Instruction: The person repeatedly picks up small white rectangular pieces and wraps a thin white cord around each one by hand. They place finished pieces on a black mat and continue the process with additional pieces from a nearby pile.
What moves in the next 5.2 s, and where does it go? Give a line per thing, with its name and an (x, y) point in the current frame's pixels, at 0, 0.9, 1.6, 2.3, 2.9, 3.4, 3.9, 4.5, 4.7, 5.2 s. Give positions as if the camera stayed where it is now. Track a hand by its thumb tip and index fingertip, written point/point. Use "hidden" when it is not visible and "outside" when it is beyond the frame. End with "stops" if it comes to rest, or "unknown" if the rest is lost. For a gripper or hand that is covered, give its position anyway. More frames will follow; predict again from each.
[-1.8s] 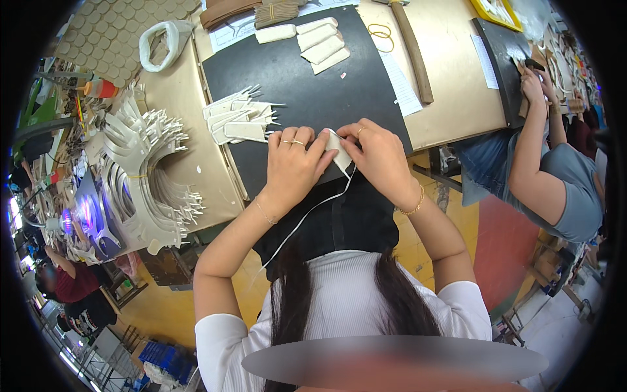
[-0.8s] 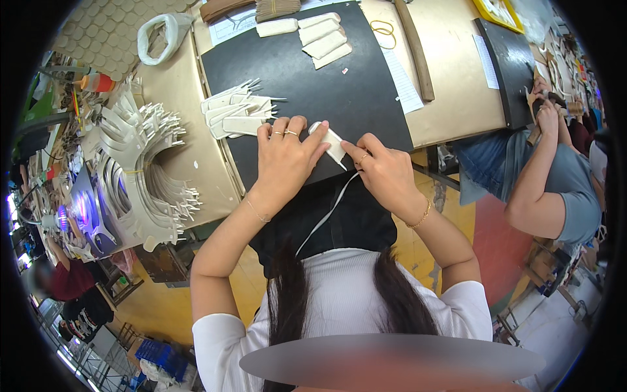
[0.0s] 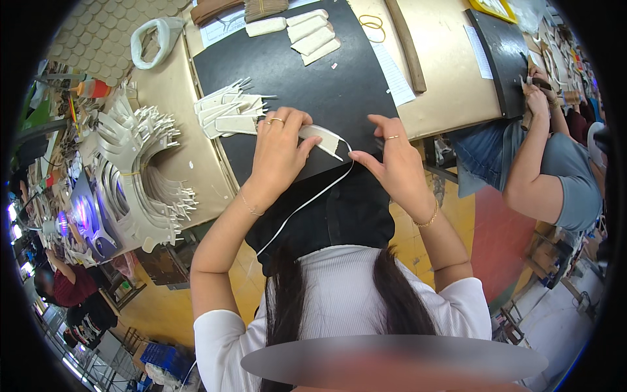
small white rounded rectangular piece: (319, 138) (292, 166) (234, 122) stops
small white rounded rectangular piece: (265, 26) (265, 26) (265, 26) (265, 26) hidden hidden hidden (311, 119) stops
long thin white cord: (307, 203) (279, 210) (303, 204) (315, 187) (298, 198) (313, 195) (299, 196) (308, 213) (306, 215) (293, 213)
purple-handled thread snips: (380, 142) (336, 171) (374, 127) (369, 124) (371, 124) (366, 126) (366, 129) (393, 145) (392, 143) (386, 133)
left hand: (315, 137)/(310, 117) (285, 165)/(275, 147) (155, 192)/(156, 135) unknown
right hand: (362, 149)/(366, 119) (322, 177)/(315, 150) (355, 129)/(356, 106) (357, 128)/(356, 106) (358, 127)/(357, 107) (354, 130)/(351, 111) (354, 133)/(351, 114) (374, 131)/(363, 109) (376, 128)/(362, 102) (363, 125)/(354, 120)

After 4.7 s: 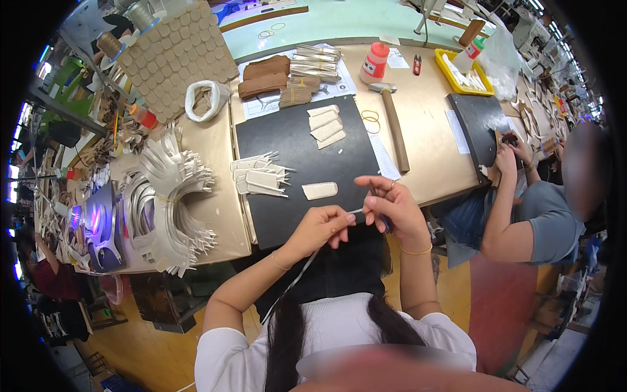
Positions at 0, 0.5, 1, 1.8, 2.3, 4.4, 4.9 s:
long thin white cord: (308, 265) (298, 261) (277, 277) (326, 246) (329, 242) (261, 337) (264, 333)
purple-handled thread snips: (379, 210) (375, 203) (365, 201) (382, 203) (397, 200) hidden hidden
left hand: (352, 215)/(354, 220) (330, 197)/(340, 210) (334, 206)/(338, 220) (325, 252)/(331, 254) (282, 289)/(271, 287) unknown
right hand: (367, 198)/(358, 179) (358, 196)/(352, 194) (343, 200)/(338, 196) (380, 174)/(373, 173) (405, 166)/(398, 166) (408, 211)/(402, 213) (410, 201)/(405, 203)

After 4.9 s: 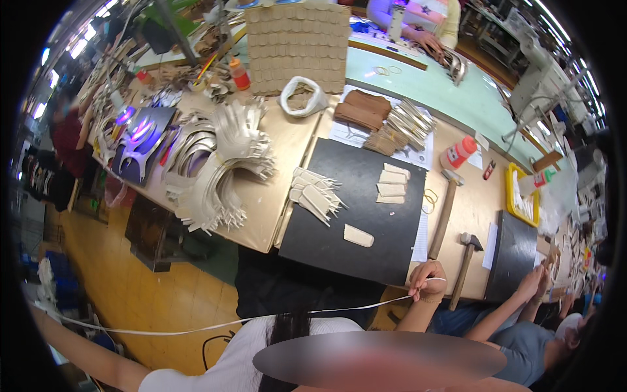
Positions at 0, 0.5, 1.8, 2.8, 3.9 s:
small white rounded rectangular piece: (359, 236) (359, 236) (359, 236) (351, 249) (354, 249)
long thin white cord: (235, 322) (346, 297) (339, 299) (266, 268) (333, 287)
right hand: (423, 284)/(418, 284) (403, 273)/(399, 272) (417, 261)/(410, 257) (354, 241)/(358, 247) (370, 251)/(374, 259)

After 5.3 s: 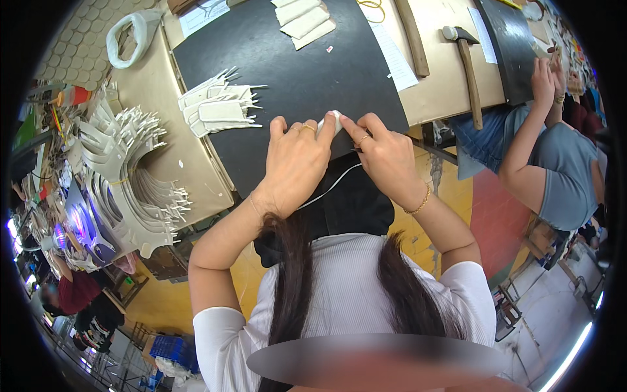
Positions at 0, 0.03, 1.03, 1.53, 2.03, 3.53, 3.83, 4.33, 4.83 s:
small white rounded rectangular piece: (327, 124) (327, 125) (328, 131) (332, 132) (329, 132) (325, 126) (326, 126) (320, 126) (317, 142)
long thin white cord: (328, 191) (328, 191) (308, 193) (327, 111) (341, 155) (325, 177) (326, 176) (330, 159) (340, 134)
purple-handled thread snips: hidden hidden hidden hidden hidden hidden hidden (371, 140) (356, 142)
left hand: (321, 142)/(330, 114) (321, 142)/(331, 114) (322, 130)/(318, 108) (321, 129)/(317, 113) (315, 128)/(316, 112) (316, 131)/(306, 105) (317, 128)/(306, 103) (315, 124)/(304, 102) (312, 141)/(306, 127)
right hand: (360, 141)/(341, 117) (361, 141)/(341, 117) (349, 115)/(329, 98) (340, 116)/(336, 104) (342, 135)/(326, 114) (358, 142)/(339, 123) (363, 150)/(350, 133) (359, 145)/(367, 124) (344, 142)/(348, 126)

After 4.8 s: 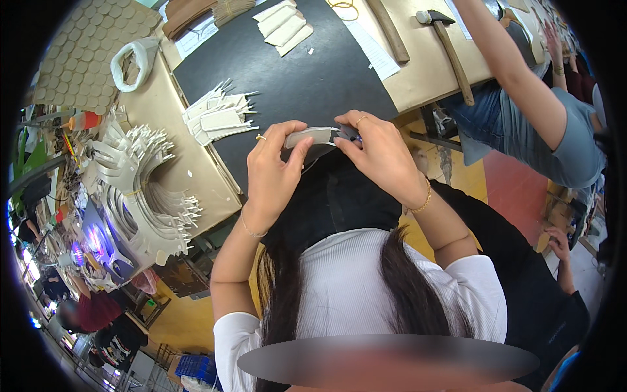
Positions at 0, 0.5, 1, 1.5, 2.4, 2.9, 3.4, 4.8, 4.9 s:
small white rounded rectangular piece: (309, 137) (235, 123) (219, 123) stops
small white rounded rectangular piece: hidden hidden hidden hidden (298, 69) (295, 68) (310, 128) (312, 136) (314, 136)
fanned stack of white rectangular pieces: (283, 26) (283, 26) (291, 25) (299, 78) stops
long thin white cord: (333, 130) (298, 189) (310, 173) (341, 103) (305, 171) (299, 178) (317, 164) (326, 165) (327, 159)
purple-handled thread snips: (350, 136) (366, 98) (382, 77) (378, 105) (378, 113) hidden hidden hidden hidden
left hand: (307, 140)/(300, 127) (238, 125)/(221, 115) (317, 39)/(293, 6) (344, 120)/(339, 119) (293, 79)/(283, 64) (290, 75)/(284, 66) (308, 137)/(302, 117) (317, 172)/(308, 144) (315, 172)/(308, 143)
right hand: (338, 138)/(340, 123) (353, 102)/(353, 87) (365, 78)/(367, 65) (349, 72)/(338, 59) (347, 100)/(344, 101) (313, 99)/(316, 93) (340, 89)/(341, 88) (309, 125)/(322, 126) (317, 124)/(331, 125)

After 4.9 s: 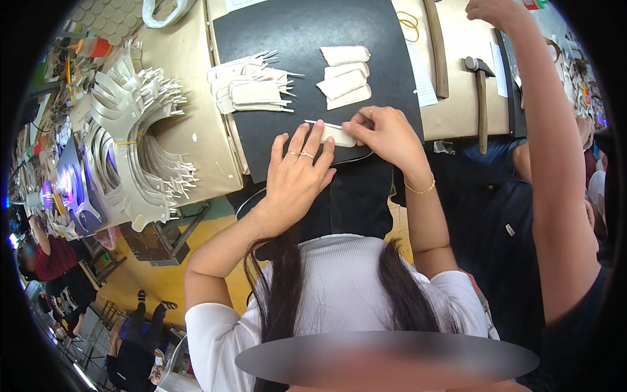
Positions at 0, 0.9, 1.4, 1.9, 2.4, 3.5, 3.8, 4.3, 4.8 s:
small white rounded rectangular piece: (337, 136) (337, 136) (345, 137) (347, 136) (337, 144) (335, 147) (334, 146) (333, 146) (324, 139)
long thin white cord: (343, 163) (349, 163) (348, 177) (346, 178) (335, 176) (341, 179) (341, 177) (338, 175) (327, 173)
left hand: (326, 172)/(330, 142) (329, 153)/(343, 129) (329, 151)/(351, 129) (326, 148)/(352, 126) (331, 145)/(334, 121) (326, 146)/(330, 129) (328, 145)/(331, 127) (328, 145)/(329, 125) (319, 147)/(323, 129)
right hand: (345, 126)/(356, 131) (361, 129)/(373, 131) (367, 160)/(362, 137) (366, 161)/(359, 139) (364, 144)/(352, 123) (343, 144)/(346, 134) (345, 162)/(345, 150) (348, 167)/(341, 146) (343, 162)/(335, 140)

